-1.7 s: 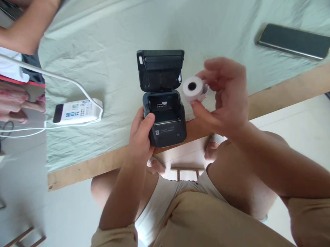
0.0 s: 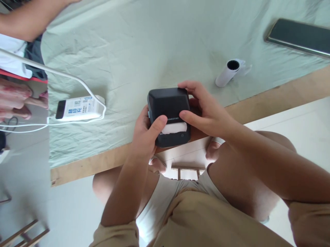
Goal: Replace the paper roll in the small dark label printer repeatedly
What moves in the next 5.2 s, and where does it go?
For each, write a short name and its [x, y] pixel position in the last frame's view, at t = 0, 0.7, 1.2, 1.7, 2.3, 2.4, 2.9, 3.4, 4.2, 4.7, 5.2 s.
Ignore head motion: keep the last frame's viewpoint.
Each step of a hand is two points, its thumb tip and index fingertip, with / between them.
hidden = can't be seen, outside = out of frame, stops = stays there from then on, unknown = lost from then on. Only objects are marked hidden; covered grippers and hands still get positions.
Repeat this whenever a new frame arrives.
white paper roll with narrow core: [174, 128] [173, 127] [173, 128] [171, 129] [172, 127] [174, 122] [174, 113] [224, 65] [201, 84] stops
white paper roll with wide black core: [228, 73] [228, 73] [228, 73] [228, 73] [228, 73] [228, 73] [228, 73] [228, 73] [228, 73] [242, 62] [173, 106]
left hand: [166, 111]/[164, 105] [166, 110]/[163, 105] [147, 100]/[161, 107] [149, 104]/[156, 110] [146, 100]/[158, 108] [146, 100]/[157, 106] [160, 106]/[164, 107] [164, 105]/[166, 110] stops
right hand: [178, 114]/[174, 89] [177, 115]/[174, 92] [178, 116]/[175, 93] [177, 123]/[174, 89] [180, 120]/[180, 95] [179, 108]/[182, 91] [179, 105]/[173, 103] [214, 76]/[210, 58] [219, 72]/[226, 45] [223, 75]/[238, 52] [185, 102]/[178, 108]

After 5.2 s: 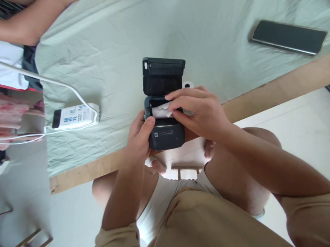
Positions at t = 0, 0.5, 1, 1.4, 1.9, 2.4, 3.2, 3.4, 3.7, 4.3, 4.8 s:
white paper roll with wide black core: [162, 110] [162, 118] [166, 120] [169, 132] [166, 134] [162, 134] [164, 125] [164, 120] [164, 118] [219, 71] [211, 83]
left hand: [153, 112]/[156, 114] [152, 112]/[158, 117] [169, 132]/[153, 103] [167, 130]/[154, 104] [154, 116]/[157, 109] [132, 108]/[151, 112] [140, 109]/[151, 115] [137, 109]/[149, 112] [137, 105]/[154, 113] [145, 112]/[155, 115] [145, 112]/[155, 115]
right hand: [173, 107]/[168, 112] [166, 134]/[162, 136] [185, 116]/[182, 111] [184, 107]/[188, 95] [170, 120]/[192, 117] [170, 122]/[187, 121] [170, 115]/[196, 111] [173, 101]/[190, 108] [168, 117]/[170, 113] [212, 80]/[217, 67] [195, 94]/[202, 83]

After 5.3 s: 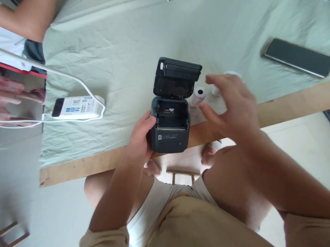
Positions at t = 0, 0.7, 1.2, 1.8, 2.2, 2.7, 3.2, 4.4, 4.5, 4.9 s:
white paper roll with narrow core: [197, 96] [191, 110] [170, 120] [172, 123] [177, 137] [172, 135] [172, 136] [172, 136] [172, 136] [169, 135]
left hand: [158, 112]/[165, 114] [158, 112]/[164, 114] [158, 114]/[162, 117] [174, 131]/[164, 112] [176, 131]/[164, 111] [169, 118]/[164, 112] [169, 119]/[164, 115] [165, 119]/[163, 111] [166, 119]/[164, 112] [144, 106]/[157, 116]
right hand: [201, 102]/[201, 76] [188, 116]/[193, 106] [175, 122]/[174, 129] [192, 110]/[201, 74] [181, 124]/[180, 101] [176, 124]/[176, 97] [176, 128]/[174, 100] [176, 127]/[175, 99] [176, 127]/[175, 99] [175, 131]/[178, 95]

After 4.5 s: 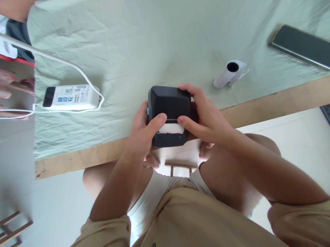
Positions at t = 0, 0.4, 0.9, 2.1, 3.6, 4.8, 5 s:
white paper roll with narrow core: [171, 129] [168, 128] [173, 112] [180, 116] [204, 93] stops
white paper roll with wide black core: [228, 74] [228, 74] [228, 74] [228, 74] [257, 75] [174, 116] [179, 128]
left hand: [165, 111]/[163, 103] [142, 97]/[155, 108] [148, 95]/[160, 104] [167, 108]/[171, 110] [159, 103]/[165, 106] [174, 125]/[163, 95] [176, 125]/[162, 97]
right hand: [175, 119]/[175, 90] [175, 123]/[179, 85] [197, 87]/[205, 74] [184, 118]/[176, 104] [216, 98]/[215, 83] [203, 97]/[211, 56] [200, 105]/[211, 115]

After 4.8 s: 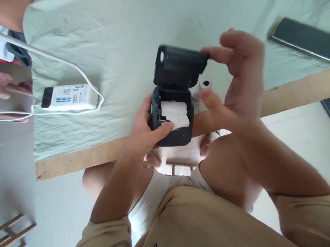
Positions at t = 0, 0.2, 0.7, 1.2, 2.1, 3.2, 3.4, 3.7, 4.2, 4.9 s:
white paper roll with narrow core: [203, 87] [203, 87] [203, 87] [203, 87] [203, 87] [203, 87] [203, 87] [203, 87] [220, 74] [172, 111]
white paper roll with wide black core: [174, 113] [179, 126] [175, 126] [168, 128] [172, 112] [255, 67] [253, 68] [246, 69] stops
left hand: [174, 122]/[162, 93] [176, 122]/[162, 94] [169, 102]/[166, 98] [147, 95]/[155, 111] [152, 98]/[164, 108] [153, 98]/[166, 106] [154, 98]/[166, 106] [153, 98]/[166, 105] [153, 97]/[167, 109] [164, 107]/[164, 98]
right hand: [203, 93]/[210, 49] [200, 101]/[211, 110] [180, 112]/[206, 123] [180, 128]/[205, 116] [180, 113]/[175, 107] [231, 72]/[231, 71] unknown

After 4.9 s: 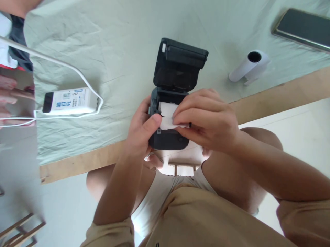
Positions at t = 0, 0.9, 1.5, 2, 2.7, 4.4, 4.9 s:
white paper roll with narrow core: [170, 114] [169, 133] [167, 129] [170, 122] [171, 115] hidden [215, 82]
white paper roll with wide black core: [247, 67] [247, 67] [247, 67] [247, 67] [247, 67] [190, 99] [165, 112]
left hand: [161, 110]/[163, 99] [162, 107]/[164, 105] [136, 98]/[159, 104] [143, 100]/[157, 106] [153, 102]/[161, 111] [146, 96]/[164, 107] [157, 106]/[158, 98]
right hand: [173, 120]/[176, 126] [177, 117]/[171, 87] [180, 116]/[175, 91] [185, 110]/[183, 99] [175, 114]/[163, 100] [206, 97]/[197, 85] [169, 124]/[171, 124]

